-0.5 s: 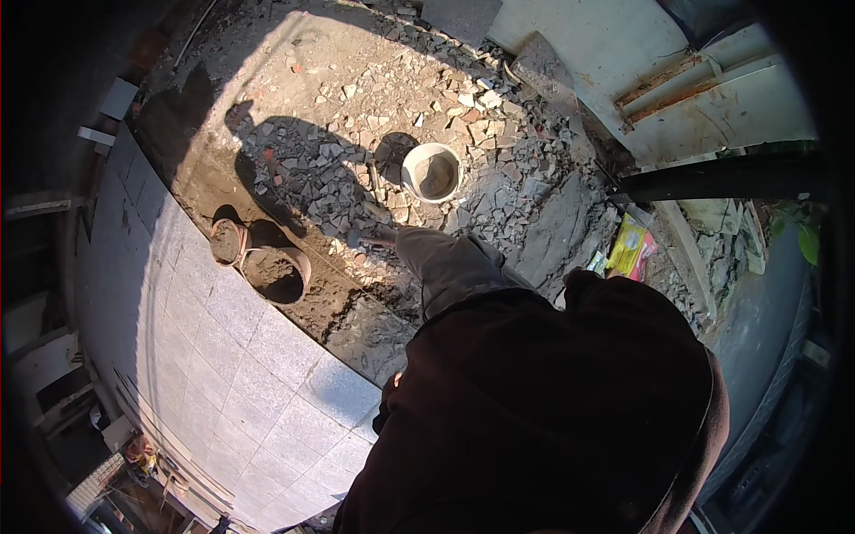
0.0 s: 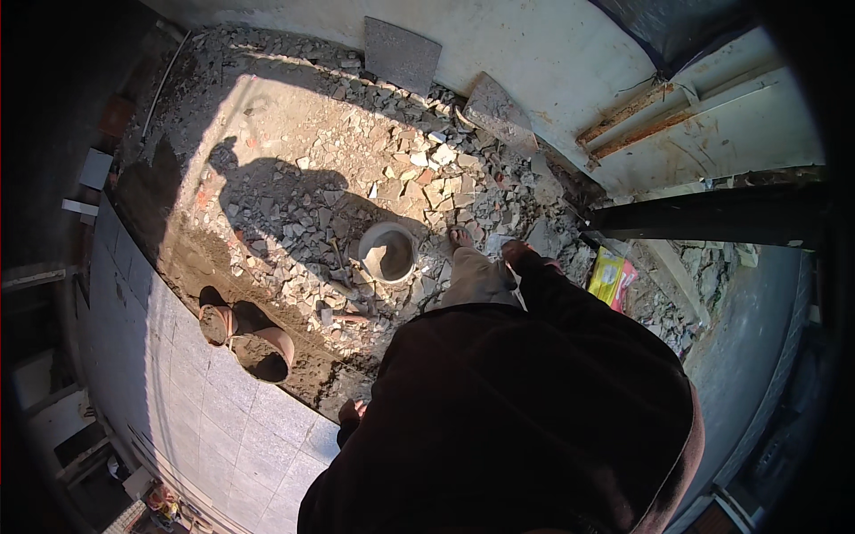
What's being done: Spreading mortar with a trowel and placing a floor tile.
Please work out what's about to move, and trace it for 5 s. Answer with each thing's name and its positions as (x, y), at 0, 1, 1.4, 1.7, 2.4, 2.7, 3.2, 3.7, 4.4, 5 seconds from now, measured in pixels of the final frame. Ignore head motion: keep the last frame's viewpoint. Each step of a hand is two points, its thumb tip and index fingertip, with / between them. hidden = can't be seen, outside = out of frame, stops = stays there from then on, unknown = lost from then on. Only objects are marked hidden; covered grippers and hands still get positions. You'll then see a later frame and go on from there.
grey speckled square floor tile: (401, 56) (401, 56) (401, 56) (403, 61) (408, 81) (402, 68) (313, 74) (288, 234) (348, 362) (298, 445)
left hand: (371, 406)/(367, 404) (331, 246)/(331, 247) (338, 260)/(334, 262) (412, 245)/(402, 249) (342, 168)/(339, 168) (353, 168)/(355, 182) (448, 162)/(454, 165) (472, 249)/(477, 252) (432, 386)/(452, 373) (390, 503)/(393, 484)
right hand: (503, 259)/(506, 254) (449, 103)/(452, 106) (413, 53)/(417, 55) (416, 51)/(421, 47) (421, 78)/(421, 76) (418, 63)/(420, 61) (338, 58)/(336, 57) (280, 181)/(273, 181) (272, 348)/(267, 332) (228, 378)/(230, 360)

